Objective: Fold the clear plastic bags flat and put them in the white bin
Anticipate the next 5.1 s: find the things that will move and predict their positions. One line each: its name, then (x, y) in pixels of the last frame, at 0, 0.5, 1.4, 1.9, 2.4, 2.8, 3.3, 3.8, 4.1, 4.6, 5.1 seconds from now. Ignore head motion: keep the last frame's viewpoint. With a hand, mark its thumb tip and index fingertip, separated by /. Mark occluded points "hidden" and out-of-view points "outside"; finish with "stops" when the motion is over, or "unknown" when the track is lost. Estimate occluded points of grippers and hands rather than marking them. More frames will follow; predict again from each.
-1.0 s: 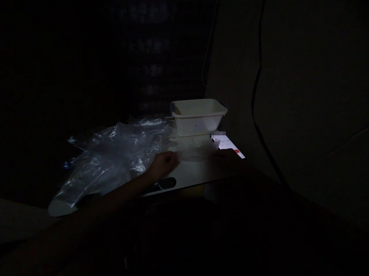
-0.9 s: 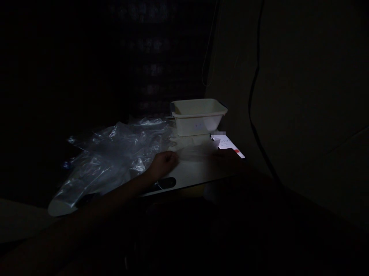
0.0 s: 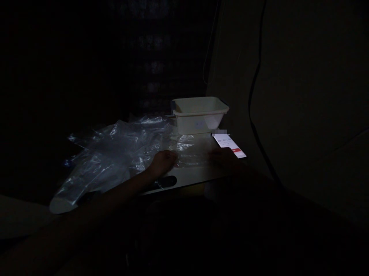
left hand: (177, 156)/(177, 160) (174, 158)/(175, 155) (191, 161)/(192, 152) (195, 159)/(191, 149) (196, 162)/(186, 148) (190, 158)/(184, 148) (190, 159)/(181, 147) stops
right hand: (211, 157)/(208, 158) (212, 158)/(210, 150) (213, 155)/(213, 151) (196, 153)/(190, 148) (193, 156)/(190, 147) (198, 156)/(194, 149) (200, 154)/(198, 145) stops

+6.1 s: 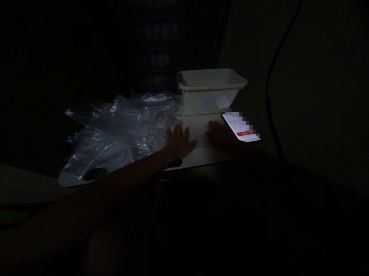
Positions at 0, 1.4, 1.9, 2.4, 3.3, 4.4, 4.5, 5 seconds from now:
clear plastic bag: (197, 136) (206, 133) (205, 119) (192, 132) (193, 136) (197, 136) stops
left hand: (197, 141)/(187, 128) (207, 148)/(202, 151) (190, 114)/(193, 117) (180, 126)/(185, 126) (182, 131)/(182, 130) (184, 129)/(185, 126) (185, 133)/(188, 127) (186, 141)/(183, 131)
right hand: (208, 136)/(207, 126) (217, 121)/(211, 118) (235, 107)/(216, 117) (212, 124)/(207, 126) (210, 130)/(209, 129) (211, 129)/(208, 125) (212, 129)/(208, 125) (219, 125)/(213, 122)

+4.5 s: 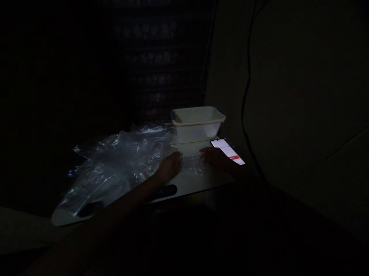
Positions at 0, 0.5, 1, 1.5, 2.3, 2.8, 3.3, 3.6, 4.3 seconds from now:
left hand: (180, 161)/(182, 155) (181, 168)/(179, 158) (182, 169)/(176, 157) (180, 168)/(176, 157) (183, 168)/(177, 157) (184, 168)/(177, 157) unknown
right hand: (204, 156)/(200, 153) (209, 152)/(204, 149) (183, 164)/(180, 158) (177, 168)/(177, 159) (187, 167)/(186, 157) (193, 166)/(190, 159) (198, 164)/(195, 156) (198, 163)/(195, 154) (199, 162)/(197, 153)

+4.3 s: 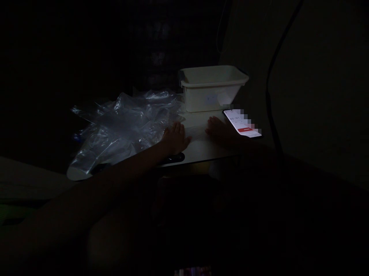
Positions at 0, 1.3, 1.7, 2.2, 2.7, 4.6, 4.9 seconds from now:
clear plastic bag: (195, 133) (198, 132) (198, 133) (198, 135) (196, 132) (193, 124) (194, 129)
left hand: (191, 137)/(183, 126) (190, 138)/(184, 126) (191, 141)/(190, 131) (191, 142)/(190, 132) (190, 130)/(190, 127) (188, 125)/(189, 124) (185, 128)/(188, 124)
right hand: (208, 132)/(206, 123) (215, 122)/(213, 123) (210, 126)/(209, 126) (211, 125)/(211, 127) (203, 121)/(204, 122) unknown

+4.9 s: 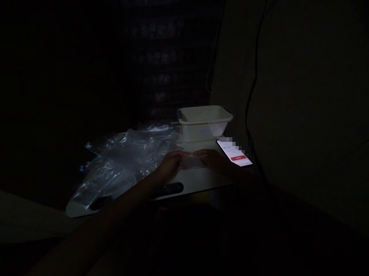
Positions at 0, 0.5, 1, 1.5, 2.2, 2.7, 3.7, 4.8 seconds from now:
clear plastic bag: (192, 160) (194, 160) (192, 167) stops
left hand: (184, 160)/(187, 156) (188, 165)/(189, 153) (196, 176)/(191, 158) stops

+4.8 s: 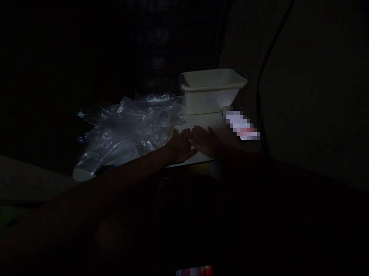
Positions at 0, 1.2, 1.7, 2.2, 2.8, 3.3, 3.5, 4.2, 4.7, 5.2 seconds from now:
clear plastic bag: (193, 140) (192, 140) (196, 137) (196, 137) (198, 137) (197, 137) (197, 137) (194, 136) (193, 127) (198, 131)

